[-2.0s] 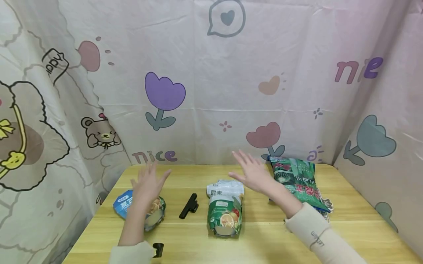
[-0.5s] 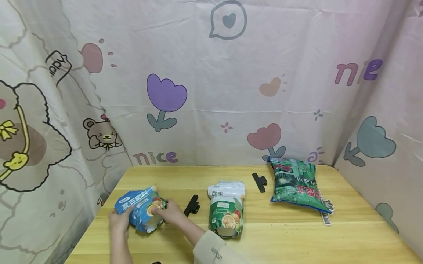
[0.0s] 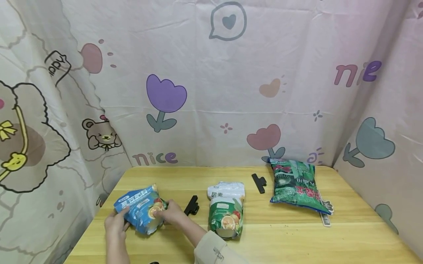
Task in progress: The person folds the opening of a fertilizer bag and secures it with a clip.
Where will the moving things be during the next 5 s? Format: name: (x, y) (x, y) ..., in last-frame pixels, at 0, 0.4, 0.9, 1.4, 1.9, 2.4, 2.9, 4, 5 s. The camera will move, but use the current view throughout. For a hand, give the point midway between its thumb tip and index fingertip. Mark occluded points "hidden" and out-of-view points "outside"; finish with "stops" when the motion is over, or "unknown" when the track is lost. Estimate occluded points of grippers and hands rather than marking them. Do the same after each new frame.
blue fertilizer bag: (141, 210) (143, 208) (146, 206) (149, 206) (151, 206) (154, 205) (155, 205) (159, 200) (160, 207)
left hand: (115, 211) (113, 207) (115, 200) (117, 195) (122, 194) (126, 189) (128, 188) (137, 179) (150, 192)
right hand: (152, 213) (155, 215) (159, 210) (159, 208) (160, 210) (162, 209) (162, 210) (169, 200) (164, 205)

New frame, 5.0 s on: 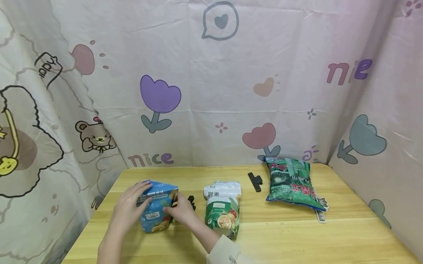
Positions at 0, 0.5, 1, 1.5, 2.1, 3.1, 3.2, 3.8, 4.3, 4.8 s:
left hand: (145, 194) (142, 197) (138, 199) (141, 201) (145, 205) (145, 199) stops
right hand: (160, 206) (157, 194) (158, 194) (155, 199) (151, 201) (152, 200) (153, 199) (153, 199) (156, 199) (157, 198)

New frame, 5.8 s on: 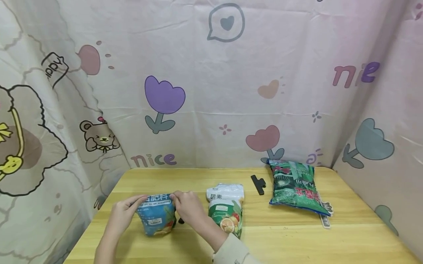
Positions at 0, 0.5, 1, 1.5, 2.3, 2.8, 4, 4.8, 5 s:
left hand: (140, 198) (136, 197) (130, 200) (137, 200) (145, 208) (148, 207) (150, 208) stops
right hand: (164, 199) (166, 201) (168, 202) (164, 199) (156, 205) stops

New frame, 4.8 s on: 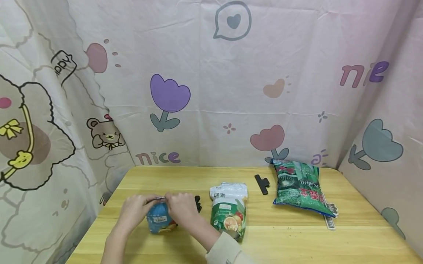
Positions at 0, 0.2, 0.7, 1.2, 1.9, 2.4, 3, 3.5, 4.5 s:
black bag clip: (198, 203) (198, 203) (198, 203) (198, 203) (198, 203) (198, 203) (198, 203) (198, 203) (190, 208)
left hand: (154, 201) (156, 202) (156, 199) (154, 197) (150, 198) (145, 196) (139, 194) (135, 198) (141, 197)
right hand: (161, 202) (159, 203) (162, 203) (162, 201) (163, 200) (168, 199) (173, 200) (175, 202) (189, 213)

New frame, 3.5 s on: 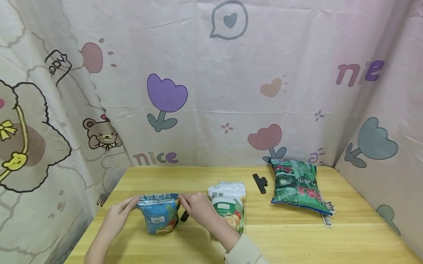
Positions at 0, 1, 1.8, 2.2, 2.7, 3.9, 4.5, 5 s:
black bag clip: (185, 216) (188, 208) (185, 214) (187, 206) (189, 192) (171, 172) stops
left hand: (133, 198) (138, 198) (142, 209) (142, 209) (145, 205) (138, 194) stops
right hand: (173, 202) (187, 213) (186, 216) (185, 205) (186, 192) (171, 171) stops

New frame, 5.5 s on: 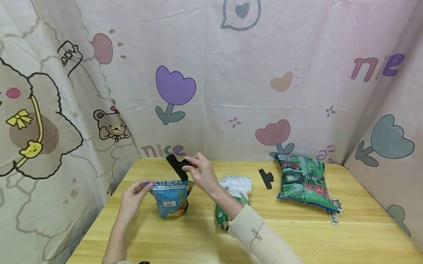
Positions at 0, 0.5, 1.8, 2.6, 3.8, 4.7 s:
black bag clip: (178, 166) (168, 173) (163, 184) (166, 184) (170, 184) (170, 184)
left hand: (146, 185) (145, 185) (145, 185) (146, 185) (153, 188) (157, 191)
right hand: (177, 165) (166, 171) (157, 184) (161, 182) (177, 187) (177, 192)

